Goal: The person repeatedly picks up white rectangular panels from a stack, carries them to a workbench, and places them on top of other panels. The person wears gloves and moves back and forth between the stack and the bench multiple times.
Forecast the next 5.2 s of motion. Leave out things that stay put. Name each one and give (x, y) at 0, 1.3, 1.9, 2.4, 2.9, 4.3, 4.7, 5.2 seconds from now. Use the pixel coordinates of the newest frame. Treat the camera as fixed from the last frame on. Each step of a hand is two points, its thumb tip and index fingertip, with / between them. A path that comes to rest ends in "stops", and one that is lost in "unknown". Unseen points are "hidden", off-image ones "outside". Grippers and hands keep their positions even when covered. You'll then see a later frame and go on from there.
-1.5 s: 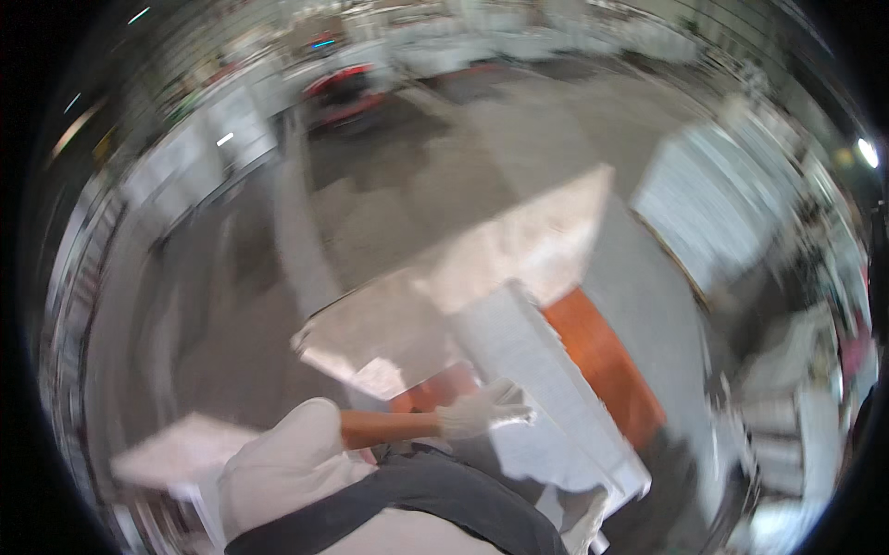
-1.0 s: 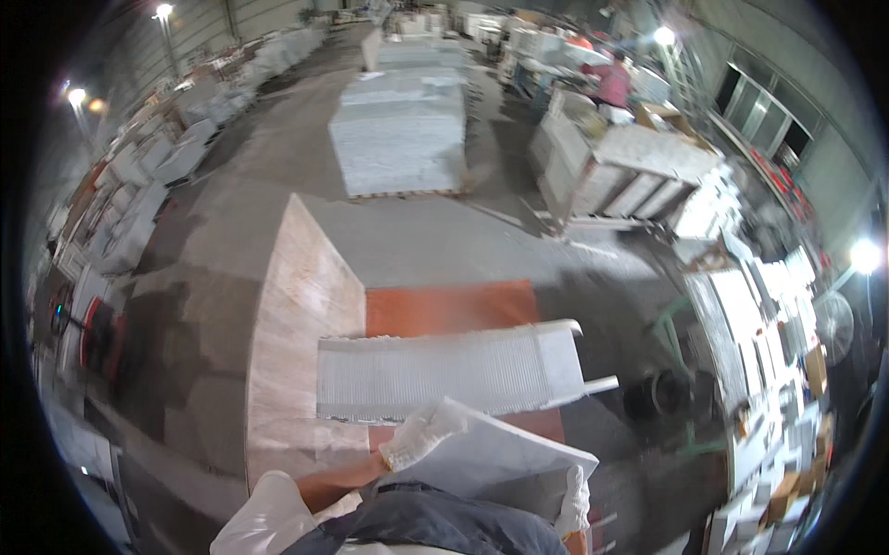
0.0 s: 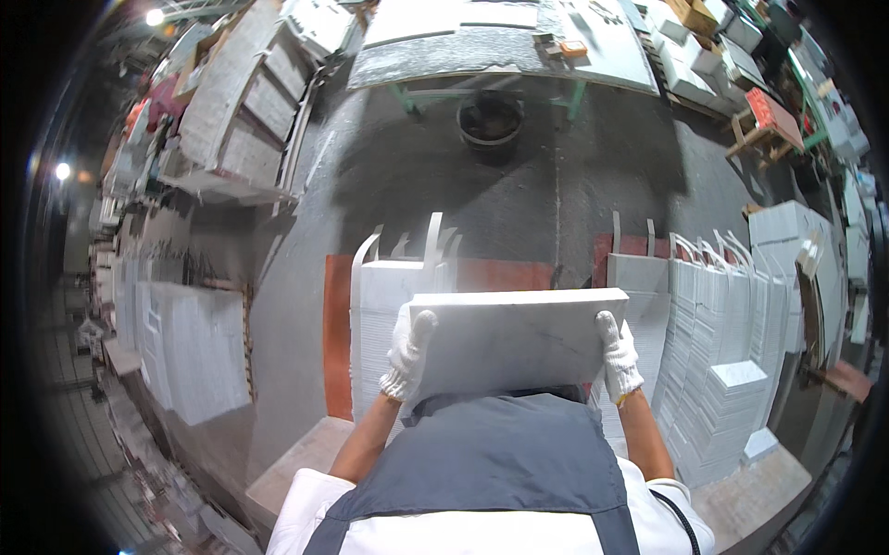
bunch of white marble tiles: (514, 341) (632, 164) (690, 139) (710, 108) (687, 78) (634, 54) (628, 49) (627, 50)
left hand: (425, 315)/(428, 305) (599, 100)/(599, 107) (675, 94)/(677, 91) (686, 70)/(685, 78) (646, 65)/(645, 84) (607, 62)/(602, 59) (604, 52)/(602, 53) (605, 54)/(598, 54)
right hand: (604, 311)/(596, 312) (671, 224)/(675, 203) (709, 201)/(719, 193) (741, 132)/(740, 141) (706, 68)/(703, 72) (629, 41)/(616, 34) (626, 40)/(610, 31) (627, 42)/(604, 27)

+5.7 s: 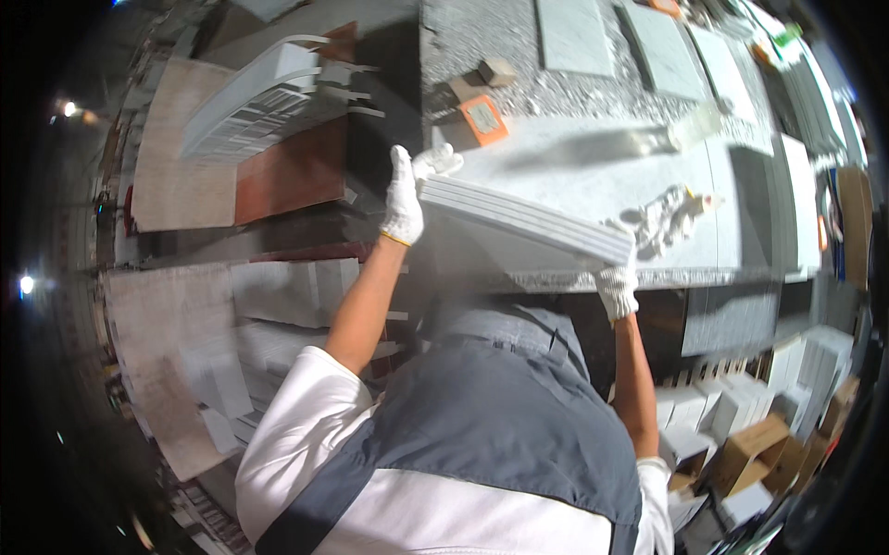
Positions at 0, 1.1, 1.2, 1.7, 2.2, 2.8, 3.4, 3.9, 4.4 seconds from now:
bunch of white marble tiles: (517, 239) (519, 238) (539, 260) (687, 341) (736, 339) (798, 228) (790, 214) (803, 212) (802, 213)
left hand: (394, 152)/(446, 153) (422, 166)/(432, 157) (443, 184)/(445, 177) (662, 244)/(635, 239) (754, 253)/(726, 252) (814, 162)/(799, 151) (814, 150)/(793, 139) (803, 260)/(812, 237) (702, 372)/(693, 357)
right hand: (584, 256)/(609, 226) (581, 274)/(603, 251) (596, 298)/(617, 279) (720, 368)/(719, 362) (746, 385)/(731, 382) (801, 285)/(778, 298) (808, 261)/(782, 269) (770, 296)/(752, 304) (624, 425)/(614, 426)

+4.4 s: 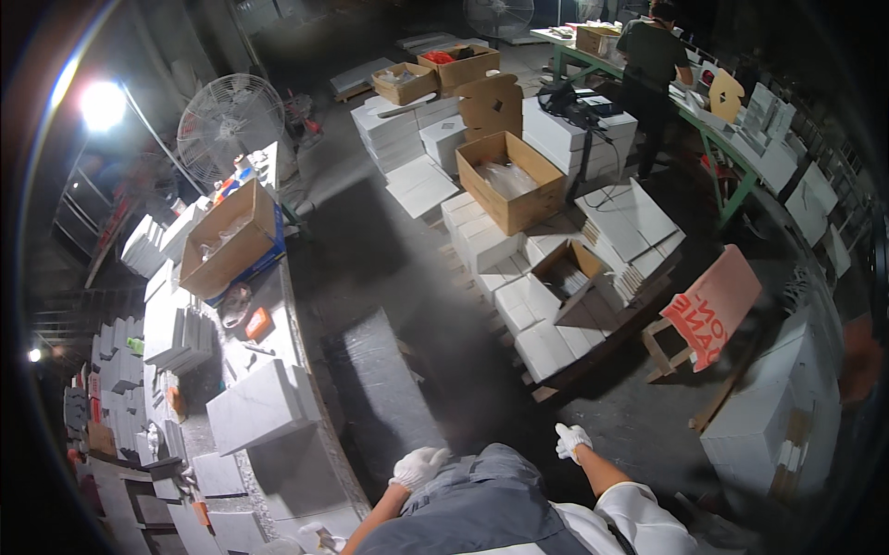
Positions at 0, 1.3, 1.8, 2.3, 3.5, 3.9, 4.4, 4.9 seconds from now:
left hand: (443, 452)/(439, 455) outside/(231, 547) outside/(261, 552) (253, 464)/(260, 454) (333, 441)/(330, 438) (345, 445)/(343, 441) (361, 459)/(363, 460) (340, 444)/(344, 439)
right hand: (554, 426)/(560, 435) (501, 427)/(507, 436) (458, 448)/(468, 455) (339, 542)/(321, 523) (343, 525)/(349, 532) (349, 531)/(364, 532) stops

